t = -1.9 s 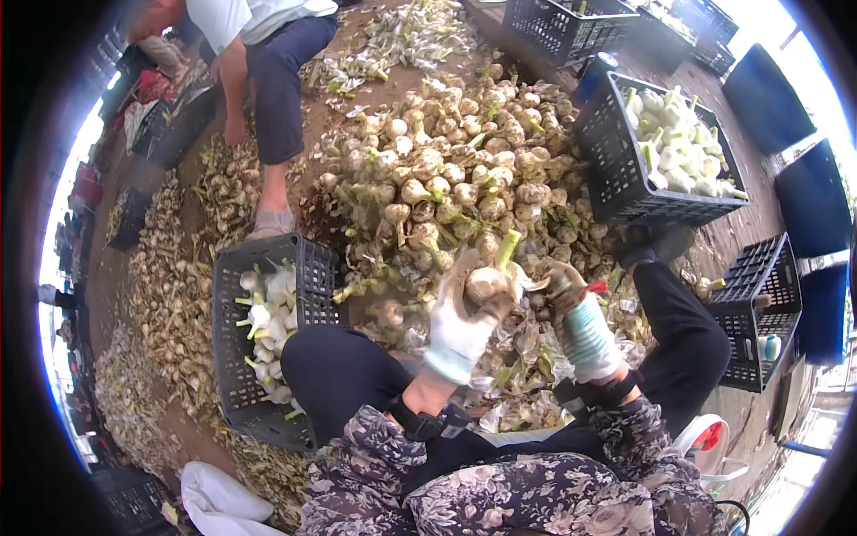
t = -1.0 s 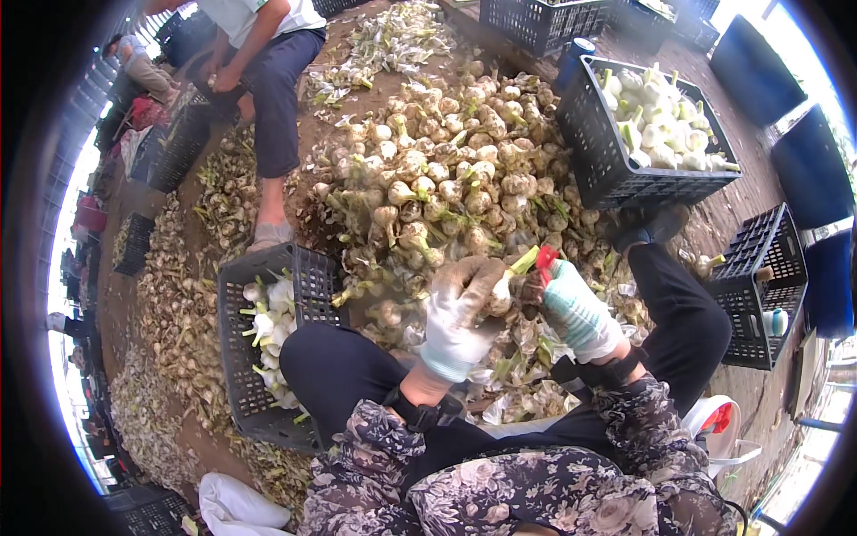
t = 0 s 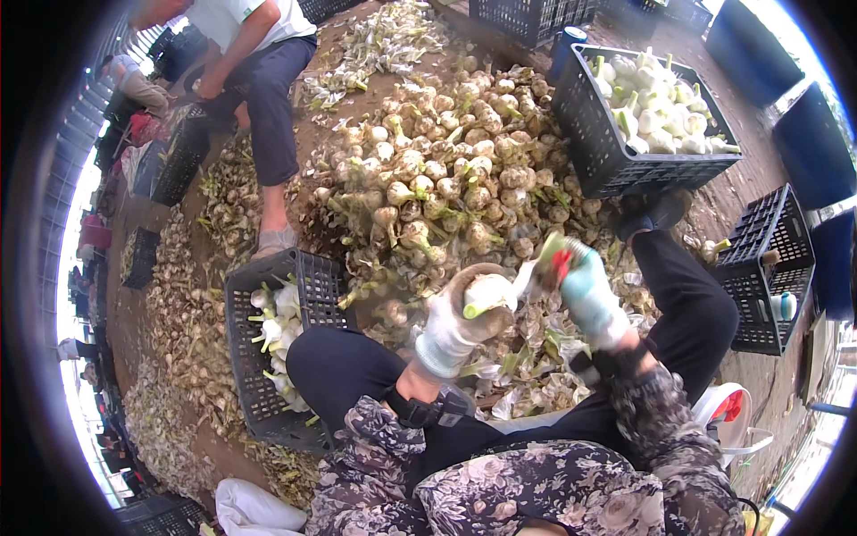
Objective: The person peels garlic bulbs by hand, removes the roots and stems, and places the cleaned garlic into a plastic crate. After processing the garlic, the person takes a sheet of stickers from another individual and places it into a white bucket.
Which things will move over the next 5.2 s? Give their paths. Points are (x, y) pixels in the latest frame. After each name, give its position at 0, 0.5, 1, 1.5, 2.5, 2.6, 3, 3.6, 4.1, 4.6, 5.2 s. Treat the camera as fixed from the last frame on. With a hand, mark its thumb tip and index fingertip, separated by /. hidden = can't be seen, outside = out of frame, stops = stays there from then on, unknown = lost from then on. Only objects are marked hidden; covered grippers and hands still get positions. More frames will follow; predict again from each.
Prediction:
small red-handled knife: (560, 261) (548, 282) (575, 255) (546, 274) (512, 296) (590, 221) (453, 333) (568, 265) (551, 242) (533, 286) (551, 281)
garlic bulb with green stem: (489, 293) (495, 293) (501, 291) (465, 302) (487, 290) (549, 227) hidden hidden hidden hidden hidden
garlic bulb with green stem: hidden hidden hidden hidden hidden hidden hidden (491, 269) (503, 273) (486, 277) (501, 291)
left hand: (506, 317)/(489, 269) (509, 318)/(493, 264) (497, 315)/(487, 262) (448, 279)/(455, 258) (437, 256)/(448, 254) (381, 251)/(397, 242) (395, 254)/(400, 251) (505, 290)/(477, 246) (519, 294)/(493, 245) (494, 282)/(471, 255) (512, 314)/(501, 261)
right hand: (540, 263)/(537, 259) (518, 286)/(515, 278) (552, 271)/(541, 268) (524, 281)/(514, 275) (492, 302)/(487, 276) (533, 255)/(528, 233) (460, 330)/(454, 313) (527, 256)/(516, 252) (535, 269)/(525, 261) (525, 280)/(517, 262) (556, 270)/(548, 265)

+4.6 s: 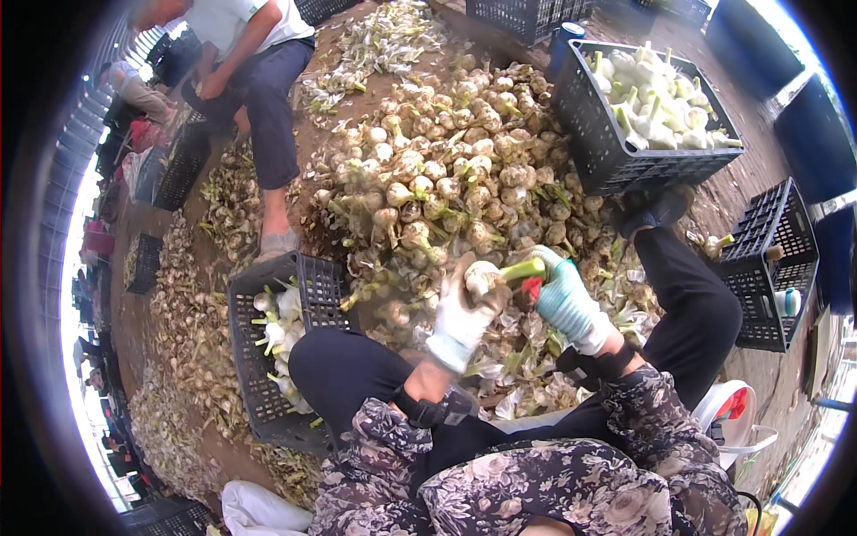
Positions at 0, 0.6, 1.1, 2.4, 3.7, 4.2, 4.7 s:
small red-handled knife: (532, 287) (550, 280) (570, 261) (492, 340) (551, 261) (552, 279) (502, 301)
garlic bulb with green stem: (483, 279) (498, 294) (502, 296) (451, 304) hidden hidden hidden
small garlic bulb with stem: hidden hidden hidden hidden (494, 294) (500, 282) (476, 290)
left hand: (491, 284)/(468, 256) (509, 317)/(498, 262) (511, 323)/(493, 268) (420, 269)/(449, 272) (487, 295)/(493, 268) (505, 304)/(489, 262) (444, 269)/(466, 265)
right hand: (523, 281)/(515, 263) (555, 269)/(546, 264) (542, 264)/(536, 264) (480, 334)/(473, 311) (526, 263)/(513, 229) (517, 271)/(513, 263) (502, 294)/(492, 281)

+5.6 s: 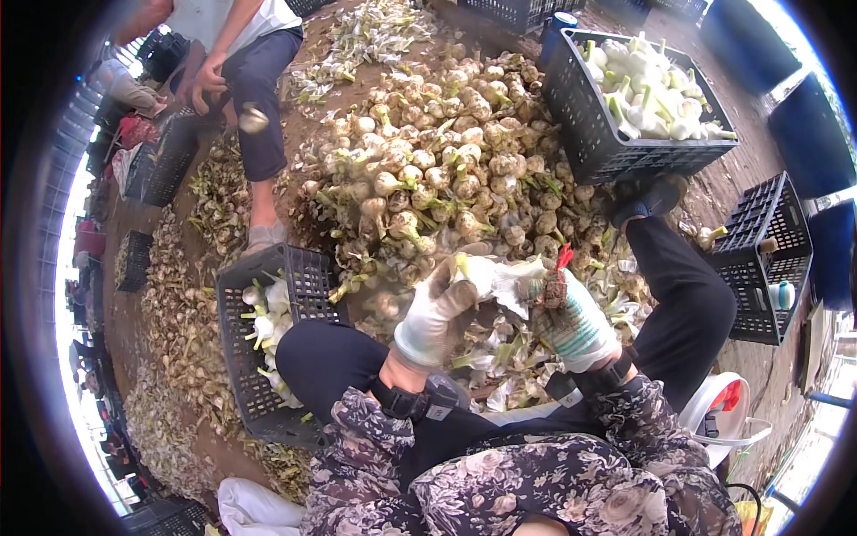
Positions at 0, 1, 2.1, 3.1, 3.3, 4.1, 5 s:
small red-handled knife: (564, 259) (569, 255) (499, 307) (527, 293) (486, 301) (515, 298) (488, 303)
small garlic bulb with stem: (478, 276) (493, 290) (462, 299) (445, 293) (444, 292) stops
left hand: (480, 287)/(483, 252) (497, 312)/(482, 259) (446, 264)/(458, 251) (419, 255)/(423, 239) (409, 258)/(423, 252) (406, 250)/(434, 245) (401, 252)/(433, 250)
right hand: (544, 266)/(512, 270) (530, 269)/(522, 273) (476, 299)/(482, 279) (493, 286)/(494, 276) (469, 294)/(473, 288) (513, 298)/(505, 265) (465, 298)/(465, 285)

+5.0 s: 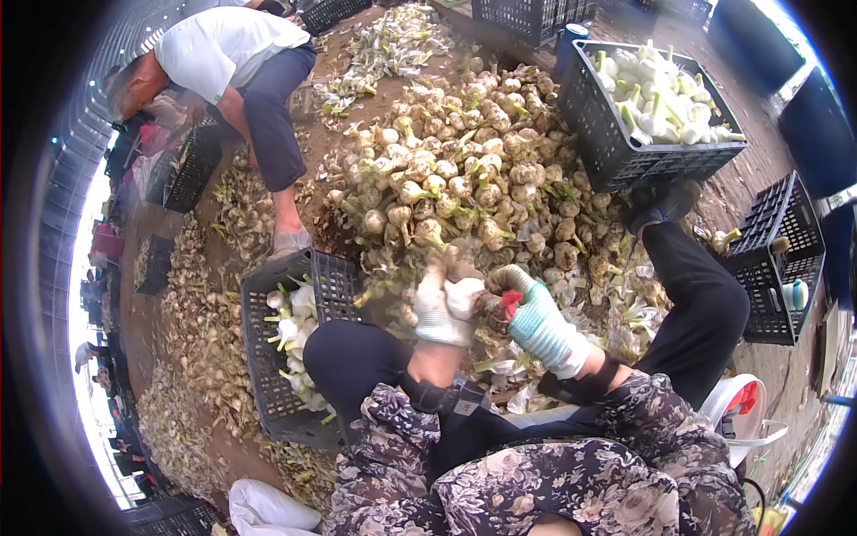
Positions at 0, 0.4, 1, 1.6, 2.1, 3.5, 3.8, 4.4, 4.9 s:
small red-handled knife: (510, 303) (510, 292) (519, 278) (511, 231) (533, 187) (628, 297) (637, 284) (598, 293) (623, 281)
small garlic bulb with stem: (463, 296) (457, 291) (462, 294) (485, 303) (257, 316) hidden hidden hidden hidden
garlic bulb with green stem: hidden hidden hidden hidden hidden (574, 310) (576, 313) (548, 289) (561, 294)
left hand: (427, 255)/(457, 254) (414, 252)/(444, 271) (435, 255)/(462, 248) (444, 273)/(464, 269) (265, 327)/(288, 291) (588, 333)/(557, 273) (572, 331)/(562, 275) (534, 286)/(547, 272) (550, 307)/(549, 278)
right hand: (489, 298)/(489, 286) (477, 294)/(462, 293) (493, 278)/(491, 272) (513, 226)/(508, 223) (546, 177)/(544, 175) (604, 294)/(588, 280) (601, 311)/(588, 302) (580, 298)/(566, 287) (598, 296)/(579, 293)

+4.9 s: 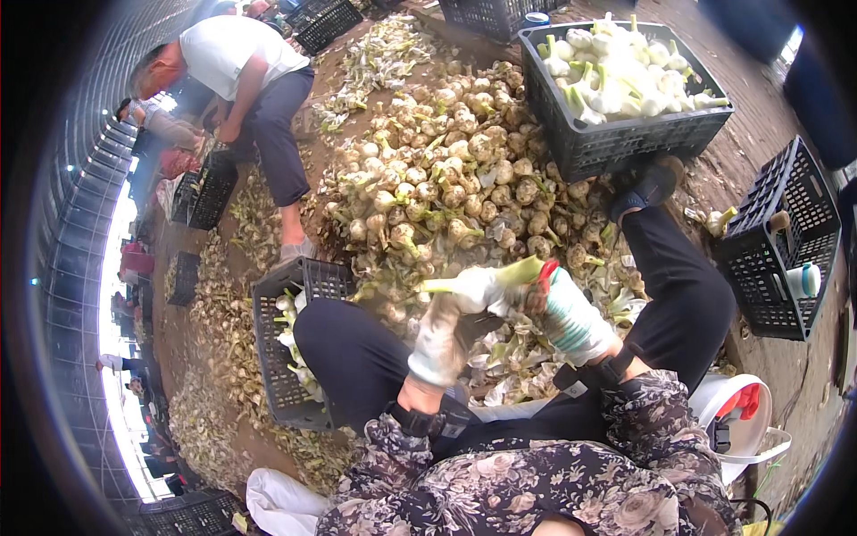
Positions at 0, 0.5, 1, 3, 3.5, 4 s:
small red-handled knife: (546, 272) (519, 328) (527, 309) (554, 258) (516, 318) (577, 188)
garlic bulb with green stem: (475, 288) (467, 310) (471, 310) (461, 311) (462, 312) (537, 217)
left hand: (457, 300)/(473, 273) (482, 331)/(461, 280) (483, 331)/(457, 288) (436, 289)/(447, 275) (433, 286)/(447, 286) (454, 281)/(446, 258)
right hand: (512, 289)/(498, 286) (523, 329)/(521, 296) (496, 309)/(498, 300) (533, 275)/(524, 271) (479, 317)/(480, 273) (544, 208)/(536, 204)

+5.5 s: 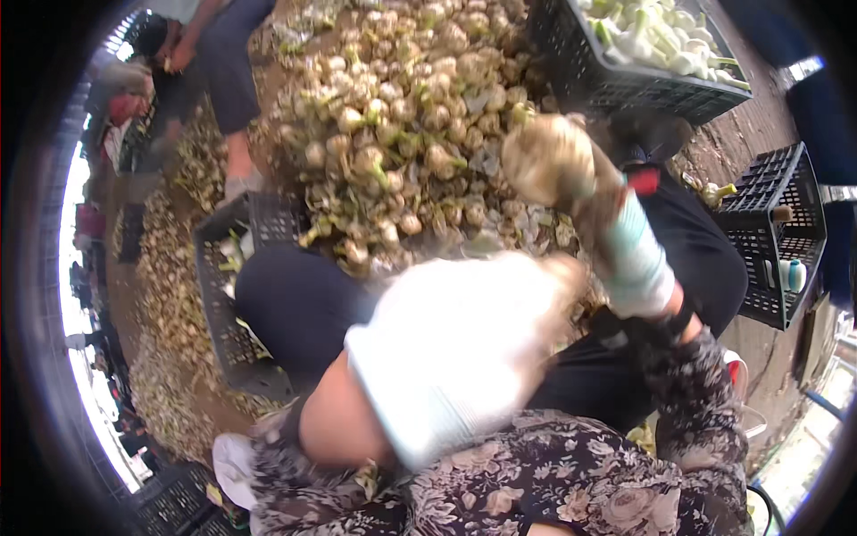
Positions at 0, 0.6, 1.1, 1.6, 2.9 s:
small red-handled knife: (640, 182) (573, 248) (558, 216) (555, 241) (567, 241)
large garlic bulb with stem: (546, 159) (491, 243) (504, 248) (476, 241) (468, 274)
left hand: (555, 322)/(571, 276) (539, 281)/(444, 198) (527, 275)/(484, 202) (482, 228)/(499, 235) (497, 319)/(465, 225)
right hand: (596, 169)/(571, 121) (524, 221)/(510, 202) (540, 237)/(520, 218) (521, 250)/(503, 233) (522, 268)/(506, 255)

